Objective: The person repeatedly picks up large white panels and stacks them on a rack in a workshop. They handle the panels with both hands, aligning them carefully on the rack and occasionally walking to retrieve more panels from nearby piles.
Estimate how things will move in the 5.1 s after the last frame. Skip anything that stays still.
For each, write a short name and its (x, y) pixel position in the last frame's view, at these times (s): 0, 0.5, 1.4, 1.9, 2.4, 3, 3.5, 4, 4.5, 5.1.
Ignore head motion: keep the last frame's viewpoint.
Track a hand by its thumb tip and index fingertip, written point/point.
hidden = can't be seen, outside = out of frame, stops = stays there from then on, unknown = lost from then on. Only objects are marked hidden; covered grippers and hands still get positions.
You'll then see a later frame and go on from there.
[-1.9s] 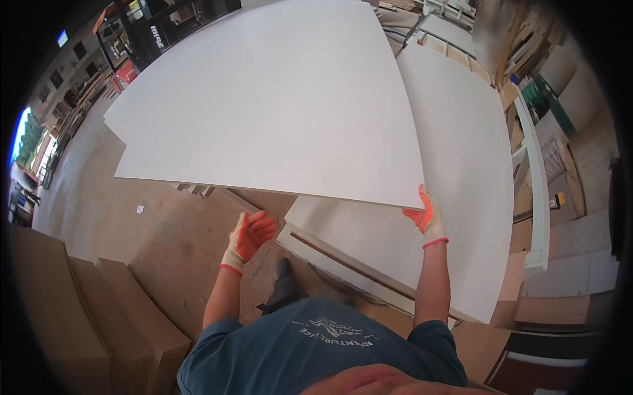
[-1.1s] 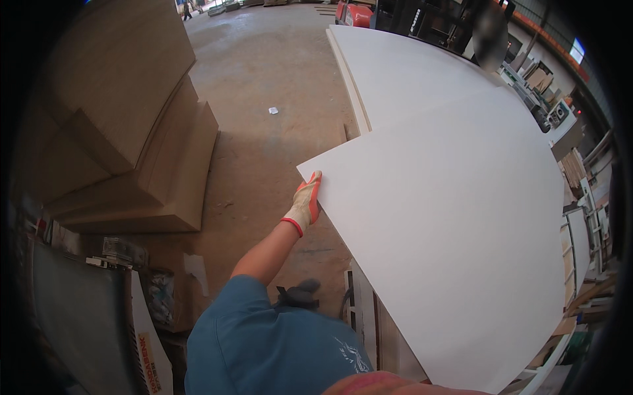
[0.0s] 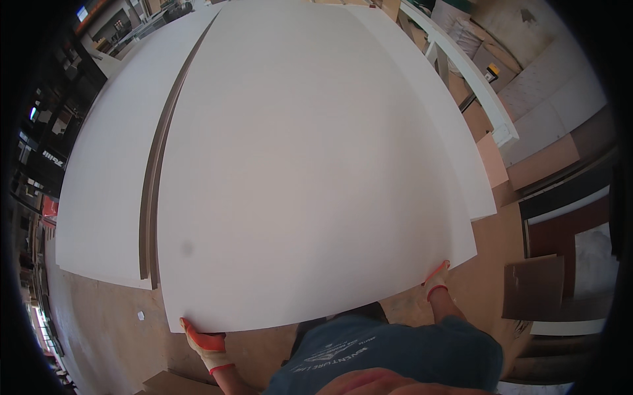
large white panel: (302, 148) (378, 139) (356, 106) (343, 137) (274, 132) stops
large white panel: (109, 158) (109, 158) (109, 158) (109, 158) (128, 169) (137, 165) (180, 141) (211, 169) (206, 151) (291, 138)
left hand: (182, 320)/(189, 306) (230, 287)/(240, 276) (241, 253)/(251, 247) (193, 288)/(203, 287) (137, 278)/(150, 285) (154, 257)/(174, 265) (249, 250)/(257, 253) (168, 317)/(174, 306) (137, 333)/(144, 327) (194, 314)/(202, 303)
right hand: (446, 260)/(435, 258) (470, 248)/(459, 256) (472, 216)/(463, 230) (462, 214)/(452, 218) (351, 258)/(350, 261) (150, 234)/(153, 246) (281, 165)/(280, 171) (421, 144)/(422, 160) (387, 250)/(382, 257) (447, 263)/(432, 258)

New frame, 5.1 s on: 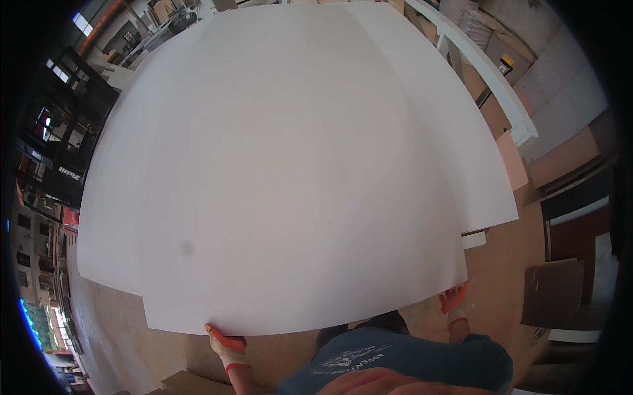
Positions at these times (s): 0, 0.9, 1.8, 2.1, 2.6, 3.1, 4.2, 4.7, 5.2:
large white panel: (292, 153) (395, 148) (363, 146) (350, 150) (249, 169) stops
large white panel: (114, 178) (114, 178) (114, 178) (114, 178) (141, 218) (161, 188) (211, 193) (211, 193) (305, 171)
left hand: (205, 324)/(214, 313) (259, 275)/(265, 267) (257, 267)/(264, 261) (187, 311)/(197, 309) (153, 286)/(163, 295) (196, 245)/(213, 254) (198, 343)/(208, 338) (167, 343)/(170, 338) (220, 321)/(220, 314)
right hand: (462, 274)/(447, 269) (493, 237)/(485, 251) (491, 218)/(483, 228) (476, 223)/(467, 230) (343, 251)/(346, 254) (192, 228)/(193, 244) (443, 191)/(442, 204) (402, 274)/(400, 282) (470, 272)/(453, 267)

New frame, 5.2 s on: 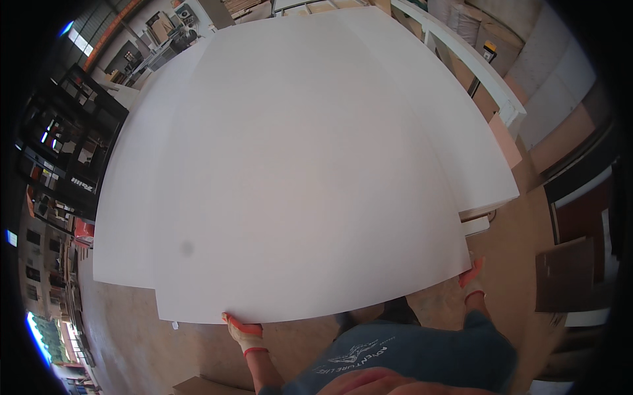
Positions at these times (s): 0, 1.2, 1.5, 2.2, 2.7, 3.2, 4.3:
large white panel: (302, 158) (376, 122) (374, 121) (344, 110) stops
large white panel: (129, 188) (129, 188) (129, 188) (129, 188) (129, 188) (154, 167) (226, 164)
left hand: (229, 309)/(230, 303) (281, 253)/(278, 253) (278, 259)/(272, 259) (174, 321)/(187, 320) (170, 293)/(175, 301) (215, 268)/(233, 276) (195, 321)/(205, 304)
right hand: (473, 252)/(456, 250) (487, 205)/(481, 220) (488, 202)/(483, 212) (417, 234)/(411, 243) (332, 201)/(337, 188) (305, 202)/(311, 194) (380, 146)/(384, 159)

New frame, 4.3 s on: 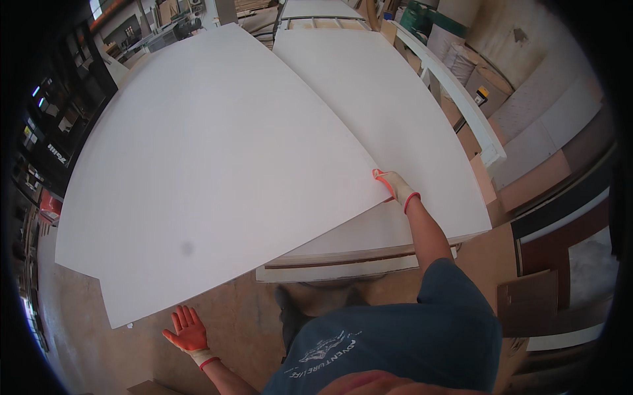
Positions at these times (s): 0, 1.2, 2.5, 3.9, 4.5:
large white panel: (213, 163) (290, 181) (362, 184) (321, 151) (321, 151)
large white panel: (74, 247) (74, 247) (74, 247) (74, 247) (114, 219)
left hand: (163, 326)/(173, 308) (196, 329)/(201, 321) (246, 271)/(256, 281) (169, 310)/(178, 314) (168, 279)/(181, 290)
right hand: (371, 172)/(372, 184) (443, 277)/(430, 276) (469, 246)/(459, 257) (409, 265)/(405, 275) (215, 256)/(215, 260)

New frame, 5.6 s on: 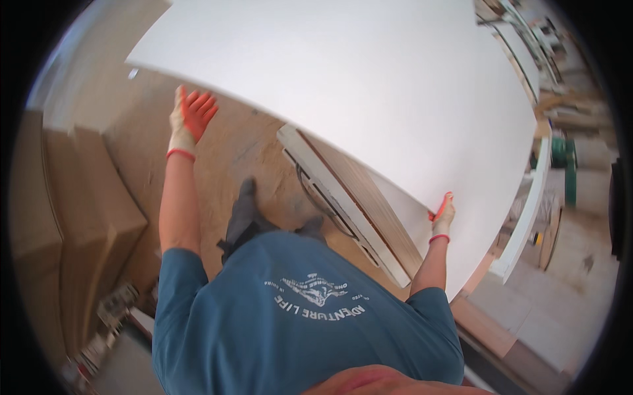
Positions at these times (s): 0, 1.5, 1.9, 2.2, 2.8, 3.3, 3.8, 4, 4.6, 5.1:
large white panel: (361, 69) (465, 146) (479, 135) (477, 112) (475, 114) (470, 119) (463, 91) stops
orange and cream work glove: hidden hidden hidden hidden hidden hidden hidden hidden (351, 137) (400, 108)
left hand: (179, 89)/(198, 94) (295, 141)/(307, 144) (376, 142)/(368, 143) (368, 128)/(371, 108) (424, 105)/(425, 91) (431, 111)/(428, 101) (312, 203)/(312, 204) (287, 195)/(293, 197) (330, 167)/(339, 161) (323, 122)/(321, 116)
right hand: (447, 191)/(439, 194) (436, 305)/(428, 308) (451, 234)/(460, 234) (419, 210)/(432, 208) (463, 178)/(472, 176) (472, 174)/(477, 173) (412, 177)/(420, 169) (377, 156)/(385, 146) (359, 104)/(365, 108) (387, 92)/(389, 97)

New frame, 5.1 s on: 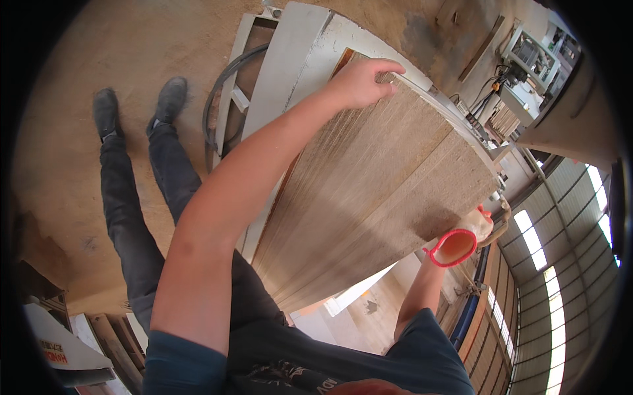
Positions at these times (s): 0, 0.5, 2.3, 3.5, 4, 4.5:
orange and cream work glove: (465, 237) (463, 245) (448, 229) (437, 224) (443, 205) (448, 196)
left hand: (393, 89)/(398, 74) (395, 97)/(397, 77) (427, 145)/(404, 75) (444, 183)/(437, 110) (476, 245)/(521, 202) (431, 213)/(414, 179)
right hand: (480, 207)/(472, 206) (485, 208)/(475, 204) (488, 210)/(473, 196) (481, 215)/(468, 192) (473, 205)/(464, 189) (476, 194)/(466, 180)

